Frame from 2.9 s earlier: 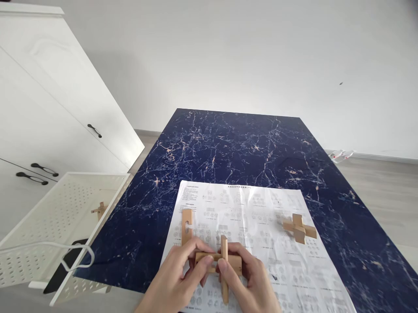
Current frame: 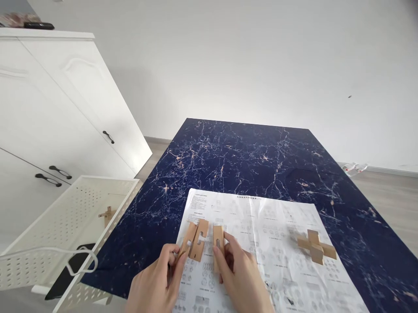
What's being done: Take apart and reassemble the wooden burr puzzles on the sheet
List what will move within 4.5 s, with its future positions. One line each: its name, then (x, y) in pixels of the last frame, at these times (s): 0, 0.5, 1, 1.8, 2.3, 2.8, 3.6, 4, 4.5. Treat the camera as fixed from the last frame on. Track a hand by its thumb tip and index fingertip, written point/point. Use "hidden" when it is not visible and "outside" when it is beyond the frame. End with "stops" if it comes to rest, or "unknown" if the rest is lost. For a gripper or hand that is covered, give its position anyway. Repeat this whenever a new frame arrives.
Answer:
brown wooden slat with C-shaped notch: (199, 240) (200, 246) (200, 227) (195, 221) (194, 220) (195, 220) (192, 213) stops
brown wooden slat with closed slot: (218, 246) (211, 245) (206, 221) (202, 216) (202, 215) (203, 215) (201, 209) stops
brown notched wooden slat marked 3: (187, 239) (199, 225) hidden hidden hidden hidden (183, 220) stops
pale notched wooden block: (315, 247) (315, 247) (315, 247) (315, 247) (315, 247) (315, 247) (249, 229) (241, 213) (241, 216)
pale notched wooden block: (317, 249) (317, 249) (317, 249) (317, 249) (317, 249) (317, 249) (248, 228) (243, 211) (241, 214)
pale notched wooden key block: (324, 250) (324, 250) (324, 250) (324, 250) (324, 250) (324, 250) (255, 231) (248, 212) (248, 217)
left hand: (186, 257)/(182, 261) (208, 269)/(203, 225) (210, 232)/(209, 205) (206, 229)/(200, 199) (206, 227)/(200, 201) (209, 228)/(202, 202) (251, 238)/(256, 227) (246, 214)/(253, 220) (243, 209)/(256, 223)
right hand: (213, 245)/(214, 238) (228, 280)/(221, 265) (242, 286)/(234, 285) (241, 289)/(232, 290) (246, 293)/(236, 295) (325, 264)/(320, 245) (277, 245)/(276, 262) (254, 221)/(252, 216) (259, 224)/(252, 220)

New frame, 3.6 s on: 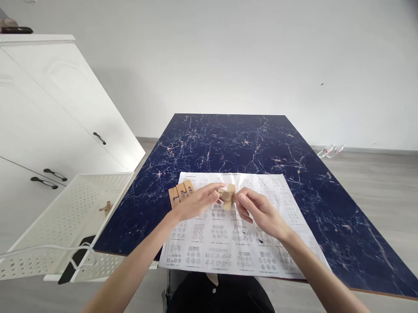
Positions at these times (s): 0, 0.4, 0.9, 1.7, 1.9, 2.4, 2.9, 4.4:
pale notched wooden block: (227, 197) (222, 186) (222, 188) (220, 188) (221, 189) (214, 183) (202, 185) (192, 185)
pale notched wooden block: (226, 196) (223, 185) (221, 186) (219, 186) (217, 186) (224, 192) (223, 182) (198, 186)
pale notched wooden key block: (232, 197) (227, 185) (227, 188) (227, 188) (228, 187) (229, 190) (228, 184) (208, 184)
left hand: (222, 194)/(230, 192) (220, 180)/(228, 187) (218, 178)/(230, 189) (217, 181)/(228, 179) (228, 199)/(226, 180) (221, 191)/(215, 172) (215, 200)/(208, 169) (196, 194)/(193, 179)
right hand: (238, 195)/(241, 210) (227, 186)/(227, 184) (230, 188)/(226, 186) (232, 191)/(223, 183) (233, 190)/(228, 181) (228, 194)/(229, 182) (233, 182)/(236, 177) (221, 200)/(214, 176)

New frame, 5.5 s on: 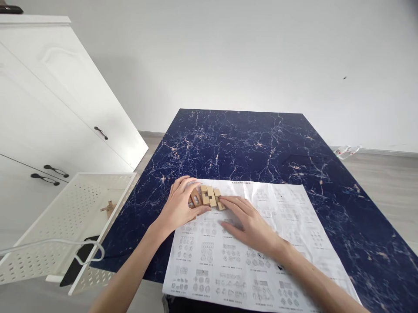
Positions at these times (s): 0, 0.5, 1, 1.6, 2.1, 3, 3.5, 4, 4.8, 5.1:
left hand: (210, 209)/(204, 186) (211, 209)/(208, 186) (229, 249)/(221, 258) (221, 240)/(215, 251) (221, 239)/(215, 249) (221, 239)/(215, 250) (221, 240)/(215, 250) (221, 239)/(215, 251) (202, 217)/(193, 194) (204, 211)/(198, 188)
right hand: (223, 222)/(217, 200) (234, 210)/(225, 201) (238, 216)/(234, 221) (241, 209)/(238, 212) (240, 211)/(236, 212) (240, 210)/(236, 213) stops

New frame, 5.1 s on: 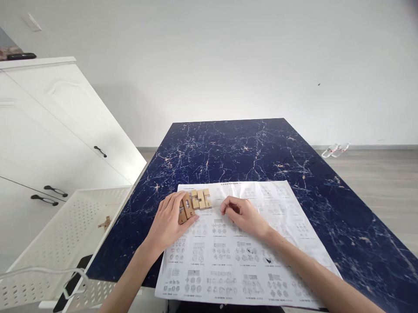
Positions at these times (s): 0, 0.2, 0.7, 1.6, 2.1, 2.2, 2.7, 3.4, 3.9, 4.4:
brown wooden slat with C-shaped notch: (182, 212) (181, 214) (180, 222) (208, 237) (208, 236) (207, 237) (212, 247) stops
brown wooden slat with closed slot: (188, 207) (187, 209) (188, 215) (219, 234) (219, 234) (219, 235) (219, 229) (217, 230) (217, 218) (211, 221)
brown notched wooden slat marked 3: hidden hidden hidden (199, 246) (198, 238) (197, 239) (190, 241) (177, 246) (206, 223) (201, 227)
left hand: (195, 215)/(188, 193) (194, 216)/(187, 195) (194, 226)/(186, 199) (220, 265)/(212, 213) (207, 258)/(200, 217) (207, 258)/(199, 217) (204, 261)/(199, 216) (190, 255)/(187, 234) (199, 224)/(204, 218) (192, 226)/(199, 222)
right hand: (227, 212)/(224, 216) (227, 212)/(224, 216) (227, 212)/(224, 216) (226, 213)/(222, 217) (221, 261)/(208, 216) (223, 266)/(207, 216) (222, 250)/(211, 212) (219, 258)/(211, 214) (225, 244)/(215, 206) (215, 252)/(209, 207)

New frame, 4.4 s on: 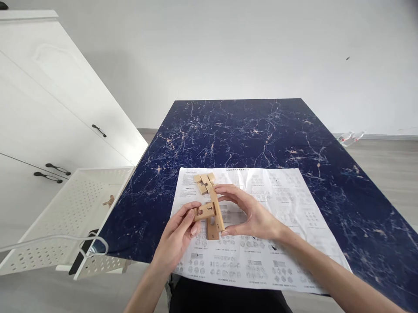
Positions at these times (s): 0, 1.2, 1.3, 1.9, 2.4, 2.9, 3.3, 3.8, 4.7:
brown wooden slat with closed slot: (216, 207) (207, 226) (208, 225) (208, 224) (208, 223) (209, 222) (209, 222) (209, 224) (191, 212)
brown notched wooden slat marked 3: (204, 211) (218, 223) (217, 223) (217, 221) (216, 221) (216, 220) (217, 221) (219, 223) (199, 208)
left hand: (195, 211)/(202, 206) (203, 217)/(210, 203) (201, 215)/(208, 202) (204, 214)/(213, 212) (203, 212)/(211, 209) (204, 213)/(211, 208) (204, 212)/(211, 207) (203, 214)/(212, 208) (187, 207)/(194, 198)
right hand: (219, 237)/(214, 191) (207, 253)/(204, 204) (207, 251)/(205, 206) (207, 244)/(206, 207) (207, 238)/(206, 208) (205, 242)/(206, 206) (205, 242)/(206, 208) (207, 248)/(207, 209) (209, 247)/(205, 209)

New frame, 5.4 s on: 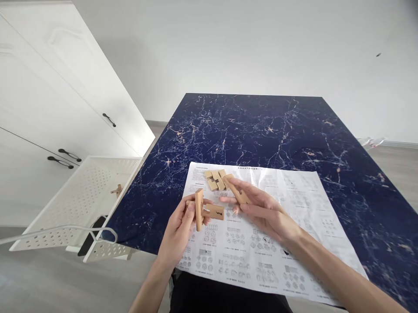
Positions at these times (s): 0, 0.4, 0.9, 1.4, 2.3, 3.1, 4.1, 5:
brown wooden slat with C-shaped notch: (235, 192) (235, 196) (220, 214) (215, 232) (211, 236) (248, 173) (299, 172) (299, 172)
brown wooden slat with closed slot: (199, 210) (204, 210) (201, 222) (221, 227) (224, 237) (248, 173) (303, 173) (303, 173)
brown notched wooden slat marked 3: (210, 210) (211, 220) (215, 234) (217, 247) (218, 245) (247, 173) (299, 172) (299, 172)
pale notched wooden block: (210, 181) (210, 181) (210, 181) (210, 181) (210, 181) (210, 181) (212, 181) (218, 191)
pale notched wooden block: (218, 180) (218, 180) (218, 180) (218, 180) (218, 180) (218, 180) (217, 180) (226, 191)
pale notched wooden key block: (223, 176) (223, 176) (223, 176) (223, 176) (223, 176) (223, 176) (225, 178) (235, 193)
left hand: (194, 201)/(204, 196) (200, 203)/(206, 214) (204, 209)/(204, 222) (207, 213)/(210, 226) (215, 213)/(218, 222) (195, 190)/(199, 199) (228, 194)/(220, 165) (226, 210)/(225, 183)
right hand: (240, 204)/(228, 180) (239, 200)/(234, 205) (232, 213)/(225, 209) (227, 219)/(221, 213) (225, 228)/(222, 236) (253, 183)/(249, 188) (263, 180)/(261, 182) (232, 203)/(232, 183)

